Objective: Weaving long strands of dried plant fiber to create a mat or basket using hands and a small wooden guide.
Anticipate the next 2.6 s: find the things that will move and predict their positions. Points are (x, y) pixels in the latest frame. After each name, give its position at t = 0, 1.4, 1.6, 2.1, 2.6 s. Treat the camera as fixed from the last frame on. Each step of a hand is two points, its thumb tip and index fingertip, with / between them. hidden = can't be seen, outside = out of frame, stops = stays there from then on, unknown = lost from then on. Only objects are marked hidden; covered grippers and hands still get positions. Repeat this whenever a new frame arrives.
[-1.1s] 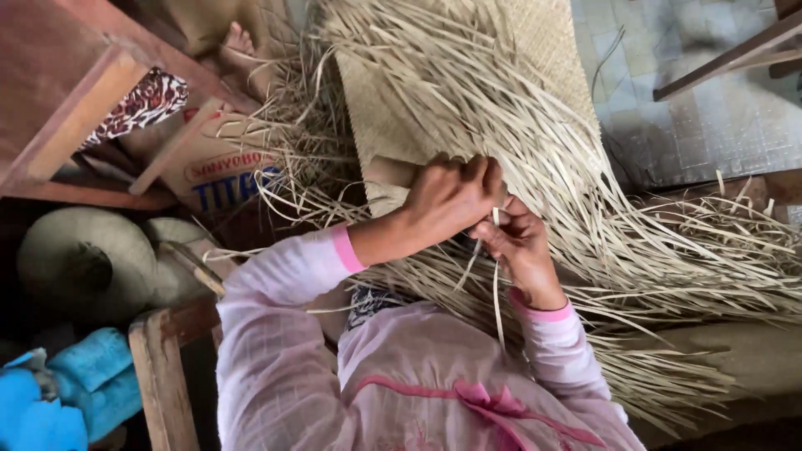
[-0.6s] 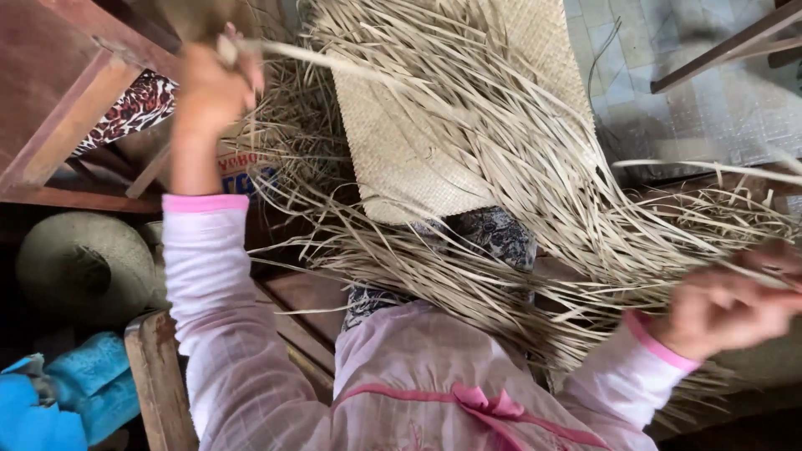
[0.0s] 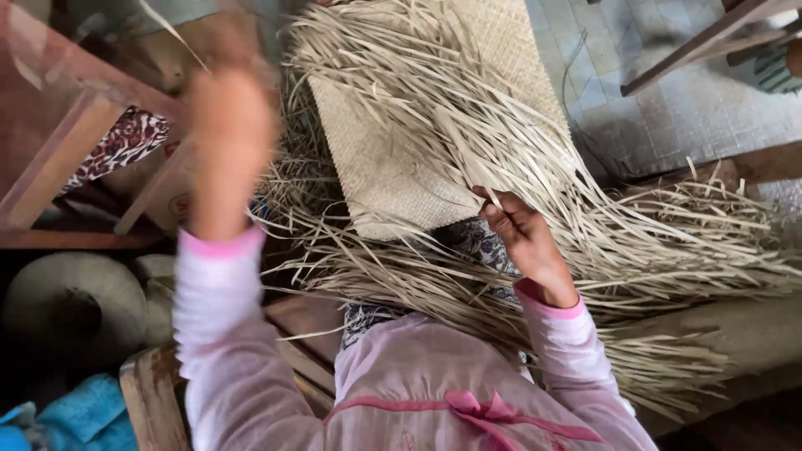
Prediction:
small wooden guide: hidden hidden (408, 136) (417, 133) (421, 174)
long dried fiber strand: (175, 35) (353, 136) (332, 120) hidden hidden
left hand: (388, 173)/(415, 139) (463, 157)/(441, 176) (428, 129)/(408, 146) (439, 123)/(421, 137) (439, 181)/(430, 180)
right hand: (485, 206)/(471, 213) (505, 258)/(501, 275) (520, 262)/(513, 277) (536, 230)/(526, 261) (513, 219)/(518, 208)

